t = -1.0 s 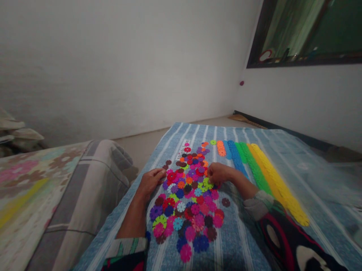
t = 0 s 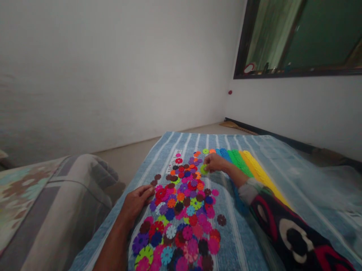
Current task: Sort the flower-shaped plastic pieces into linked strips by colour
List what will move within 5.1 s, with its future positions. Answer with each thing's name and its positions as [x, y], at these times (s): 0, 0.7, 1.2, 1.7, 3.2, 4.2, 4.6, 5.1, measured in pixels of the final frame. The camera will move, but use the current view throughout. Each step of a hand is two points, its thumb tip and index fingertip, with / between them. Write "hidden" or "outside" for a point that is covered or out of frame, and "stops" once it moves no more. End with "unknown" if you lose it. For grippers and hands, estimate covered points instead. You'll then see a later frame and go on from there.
lime green flower piece: [204, 169] [204, 151] [205, 151] hidden [204, 152] stops
right hand: [207, 170]/[205, 170] [203, 149]/[204, 146] [203, 149]/[204, 146] unknown

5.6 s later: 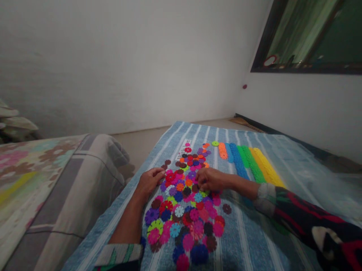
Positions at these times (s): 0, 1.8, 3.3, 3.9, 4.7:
lime green flower piece: [202, 191] [214, 144] [214, 145] [214, 145] hidden
lime green flower piece: [186, 169] [186, 169] hidden [187, 166] [214, 145]
right hand: [201, 192]/[202, 192] [215, 146]/[211, 145] [184, 170]/[183, 170] [191, 164]/[186, 164] [218, 144]/[214, 143]

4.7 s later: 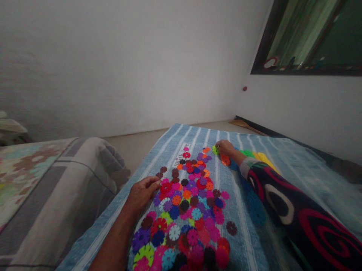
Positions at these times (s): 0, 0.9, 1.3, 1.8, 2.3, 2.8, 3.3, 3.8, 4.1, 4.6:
lime green flower piece: [166, 218] [166, 218] [166, 218] [166, 218] [166, 218] [166, 218] [166, 218] [166, 218] [163, 247] [182, 216]
right hand: [220, 148]/[215, 147] [218, 152]/[215, 151] [189, 185]/[187, 186] [165, 257]/[168, 241] [170, 239]/[173, 233] [181, 224]/[183, 220] [206, 214]/[204, 211] [184, 237]/[189, 229] [160, 265]/[167, 243] [184, 210]/[184, 215]

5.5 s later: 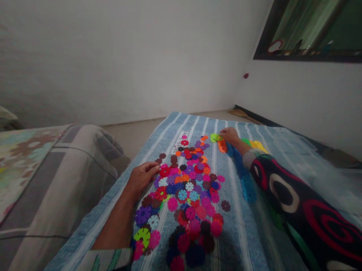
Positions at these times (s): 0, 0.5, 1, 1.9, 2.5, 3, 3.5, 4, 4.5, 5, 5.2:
lime green flower piece: [142, 237] [142, 237] [142, 237] [157, 217] [212, 140] [214, 139] [213, 138] [210, 141] [212, 139] stops
right hand: [221, 135]/[219, 136] [218, 137]/[215, 137] [188, 162]/[188, 164] [160, 223]/[159, 212] [213, 139]/[211, 142] [217, 138]/[216, 140] [211, 144]/[209, 146] [213, 146]/[212, 146] [215, 141]/[214, 143] [218, 139]/[217, 139] [218, 138]/[216, 136]

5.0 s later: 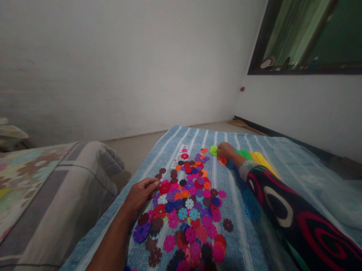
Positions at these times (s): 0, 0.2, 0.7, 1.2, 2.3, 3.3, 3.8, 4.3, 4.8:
lime green flower piece: [188, 220] [188, 220] [188, 220] [198, 212] [197, 201] [214, 155] stops
right hand: [219, 151]/[219, 151] [219, 150]/[217, 148] [202, 181]/[200, 182] [197, 196]/[197, 197] [202, 193]/[201, 196] [204, 163]/[201, 165] [160, 223]/[156, 217] [181, 189]/[179, 190] [164, 214]/[168, 206]

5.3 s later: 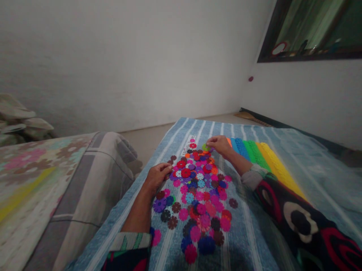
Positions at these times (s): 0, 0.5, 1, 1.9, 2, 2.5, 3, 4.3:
lime green flower piece: [206, 148] [221, 140] [220, 141] [221, 143] [221, 143] [221, 143] [221, 143] hidden
lime green flower piece: hidden hidden hidden [191, 179] [191, 179] [195, 179] [194, 181] [220, 141]
right hand: [207, 145]/[206, 146] [226, 138]/[224, 140] [223, 140]/[220, 140] [197, 179]/[196, 178] [195, 184]/[194, 182] [191, 186]/[195, 179] [194, 186]/[195, 181] [226, 142]/[224, 143]

